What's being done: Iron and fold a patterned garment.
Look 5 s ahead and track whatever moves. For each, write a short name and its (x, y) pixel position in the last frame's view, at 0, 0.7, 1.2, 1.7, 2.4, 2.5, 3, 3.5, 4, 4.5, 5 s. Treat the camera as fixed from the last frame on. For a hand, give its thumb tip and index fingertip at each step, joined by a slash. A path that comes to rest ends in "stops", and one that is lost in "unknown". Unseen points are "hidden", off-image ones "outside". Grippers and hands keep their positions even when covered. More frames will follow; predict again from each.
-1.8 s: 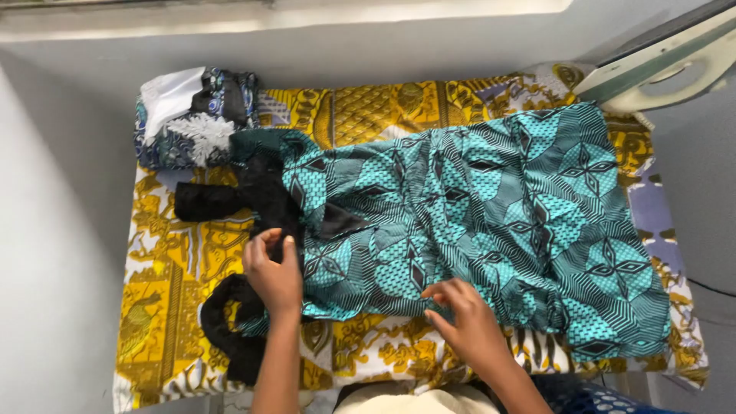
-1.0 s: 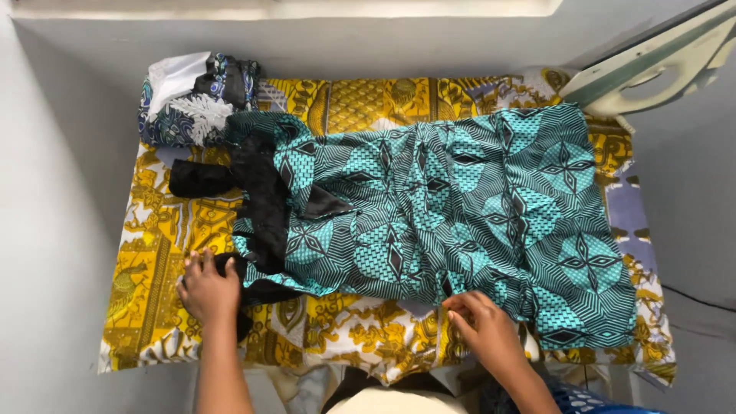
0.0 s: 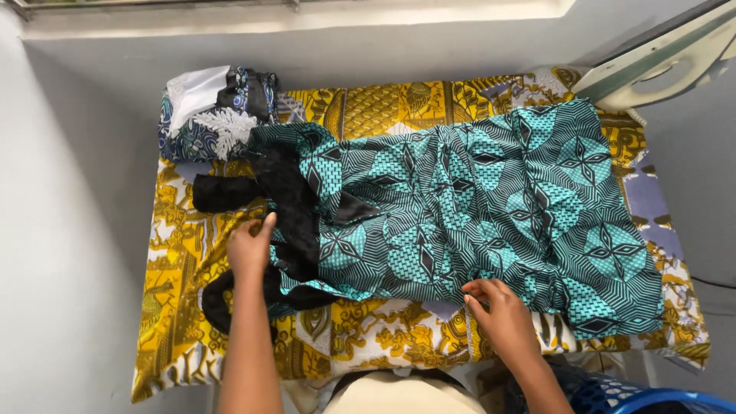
teal patterned dress with black trim: (453, 215) (444, 208) (447, 199) (436, 184) (440, 190) (437, 190) (430, 172) (439, 191) (438, 195) (439, 203) (444, 210)
left hand: (272, 217)/(257, 222) (280, 154)/(280, 156) (249, 142)/(259, 137) (272, 155)/(278, 145) (315, 152)/(305, 154) (315, 151)/(301, 151) (260, 80)/(268, 78) (273, 132)/(271, 139) (338, 266)/(322, 220) (330, 316)/(312, 256) (418, 194)/(408, 189)
right hand: (467, 298)/(468, 289) (392, 179)/(396, 170) (359, 102)/(355, 106) (318, 118)/(304, 82) (295, 82)/(316, 108) (287, 89)/(300, 115) (326, 92)/(334, 112) (374, 136)/(380, 146) (369, 246)/(369, 235) (410, 281)/(416, 268) (480, 217)/(478, 205)

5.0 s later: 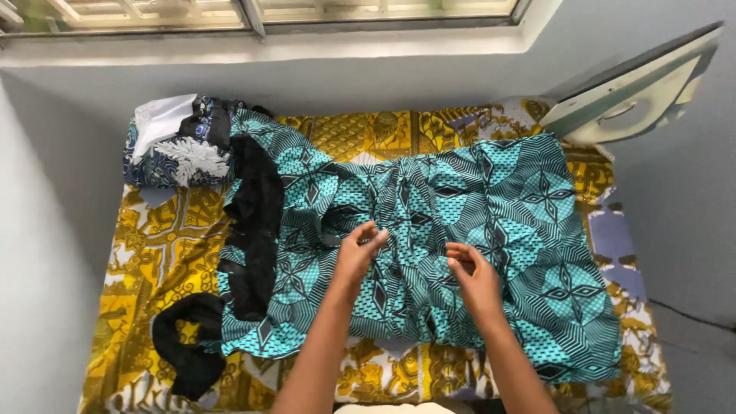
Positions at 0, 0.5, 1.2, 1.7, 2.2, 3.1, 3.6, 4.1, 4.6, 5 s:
left hand: (385, 234)/(378, 225) (384, 186)/(381, 188) (387, 188)/(389, 188) (352, 148)/(380, 156) (344, 133)/(373, 142) (407, 283)/(401, 283) (412, 320)/(411, 322) (423, 329)/(418, 329) (419, 320)/(400, 310) (404, 236)/(388, 225)
right hand: (447, 259)/(446, 246) (422, 169)/(417, 174) (434, 187)/(432, 182) (448, 195)/(439, 199) (439, 282)/(447, 298) (478, 317)/(475, 304) (482, 333)/(482, 328) (481, 326)/(478, 321) (472, 339)/(480, 334) (478, 299)/(483, 296)

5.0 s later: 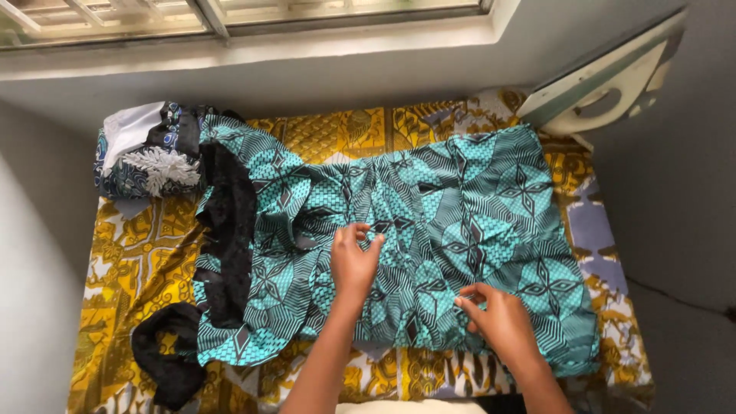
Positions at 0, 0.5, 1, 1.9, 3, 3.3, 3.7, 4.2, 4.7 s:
cream and grey clothes iron: (605, 85) (605, 85) (601, 85) (456, 308) (424, 225) (449, 278) (437, 254) (459, 290) (458, 320)
left hand: (382, 240)/(366, 229) (372, 183)/(367, 182) (393, 165)/(404, 158) (400, 163)/(406, 162) (375, 162)/(378, 157) (376, 163)/(372, 160) (367, 185)/(352, 179) (413, 337)/(389, 321) (395, 307)/(375, 313)
right hand: (457, 301)/(462, 297) (609, 138)/(646, 115) (600, 104)/(617, 76) (450, 304)/(464, 298) (412, 211)/(430, 216) (436, 273)/(457, 267) (427, 238)/(444, 243) (452, 283)/(467, 277) (445, 318)/(468, 299)

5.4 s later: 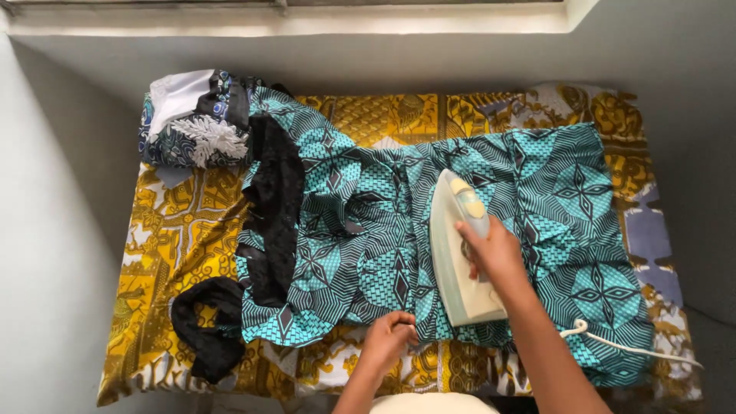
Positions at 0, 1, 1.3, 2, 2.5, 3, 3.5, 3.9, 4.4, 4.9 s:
teal patterned dress with black trim: (430, 241) (428, 242) (428, 245) (437, 237) (437, 237) (434, 237) (436, 236) (436, 231) (434, 221) (430, 227)
cream and grey clothes iron: (465, 246) (453, 241) (440, 217) (451, 321) (494, 330) (508, 277) (499, 266) (499, 272) (499, 277) (468, 284)
left hand: (411, 326)/(416, 321) (416, 315)/(415, 320) (418, 324)/(413, 324) (383, 317)/(388, 313) (392, 222)/(391, 225) (405, 148)/(400, 157) (407, 166)/(401, 169) (424, 140)/(432, 150) (400, 104)/(437, 125) (413, 109)/(435, 129)
right hand: (457, 224)/(470, 228) (443, 231)/(457, 228) (428, 198)/(445, 199) (435, 320)/(450, 295) (487, 336)/(502, 306) (503, 282)/(525, 269) (495, 272)/(514, 266) (496, 280)/(514, 273) (500, 287)/(517, 280) (465, 301)/(489, 284)

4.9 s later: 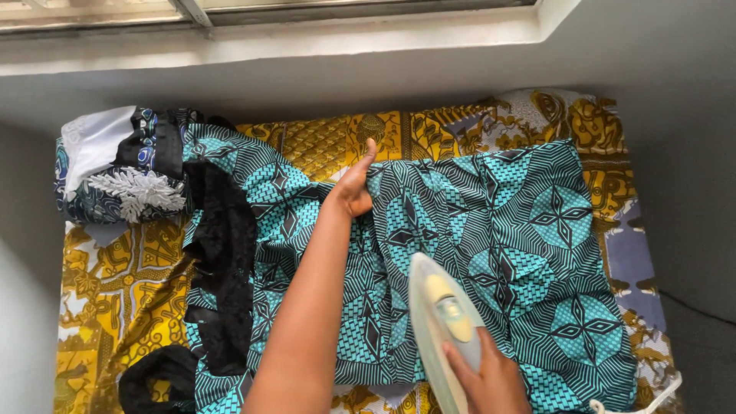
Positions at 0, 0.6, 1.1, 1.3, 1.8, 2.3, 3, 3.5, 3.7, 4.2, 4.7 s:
cream and grey clothes iron: (449, 331) (467, 351) (435, 357) (461, 371) (495, 308) (487, 279) (479, 249) (485, 324) (437, 361) (412, 386) (357, 333)
left hand: (374, 140)/(401, 158) (355, 133)/(381, 147) (343, 141)/(367, 155) (346, 144)/(381, 158) (388, 278)/(372, 266) (407, 265)/(407, 264) (392, 318)/(373, 303) (360, 338)/(349, 322) (347, 334)/(344, 326) (308, 338)/(284, 309) (307, 342)/(282, 310)
right hand: (446, 354)/(471, 328) (468, 374)/(494, 345) (430, 379)/(450, 345) (467, 395)/(489, 358) (489, 296)/(507, 290) (480, 264)/(493, 262) (471, 230)/(482, 228) (476, 322)/(499, 296) (423, 358)/(443, 320) (394, 387)/(420, 353) (334, 321)/(365, 312)

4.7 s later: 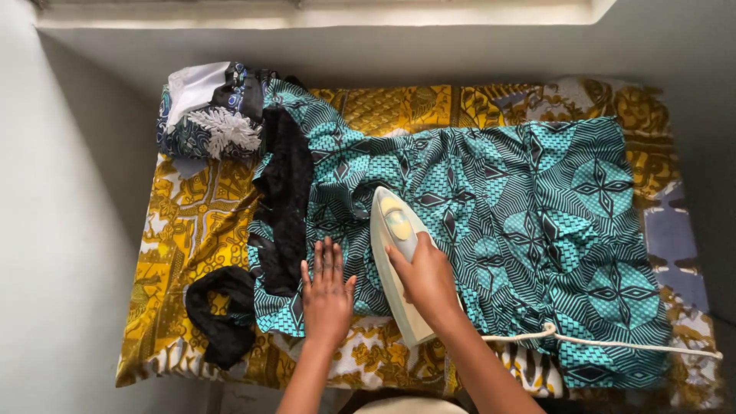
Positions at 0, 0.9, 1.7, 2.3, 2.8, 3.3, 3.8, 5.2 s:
teal patterned dress with black trim: (451, 230) (444, 235) (440, 232) (443, 226) (438, 227) (436, 228) (446, 227) (436, 228)
cream and grey clothes iron: (405, 262) (407, 301) (394, 219) (394, 217) (392, 217) (391, 210) (396, 209) (376, 251)
left hand: (354, 276)/(335, 243) (355, 285)/(335, 245) (340, 136)/(348, 134) (346, 156)/(346, 151) (335, 123)/(334, 121) (340, 164)/(341, 156) (351, 140)/(347, 132) (361, 141)/(365, 142)
right hand: (386, 247)/(412, 248) (398, 289)/(421, 280) (391, 206)/(413, 205) (390, 207)/(403, 193) (388, 209)/(404, 195) (386, 194)/(401, 194) (391, 198)/(403, 194) (362, 240)/(393, 223)

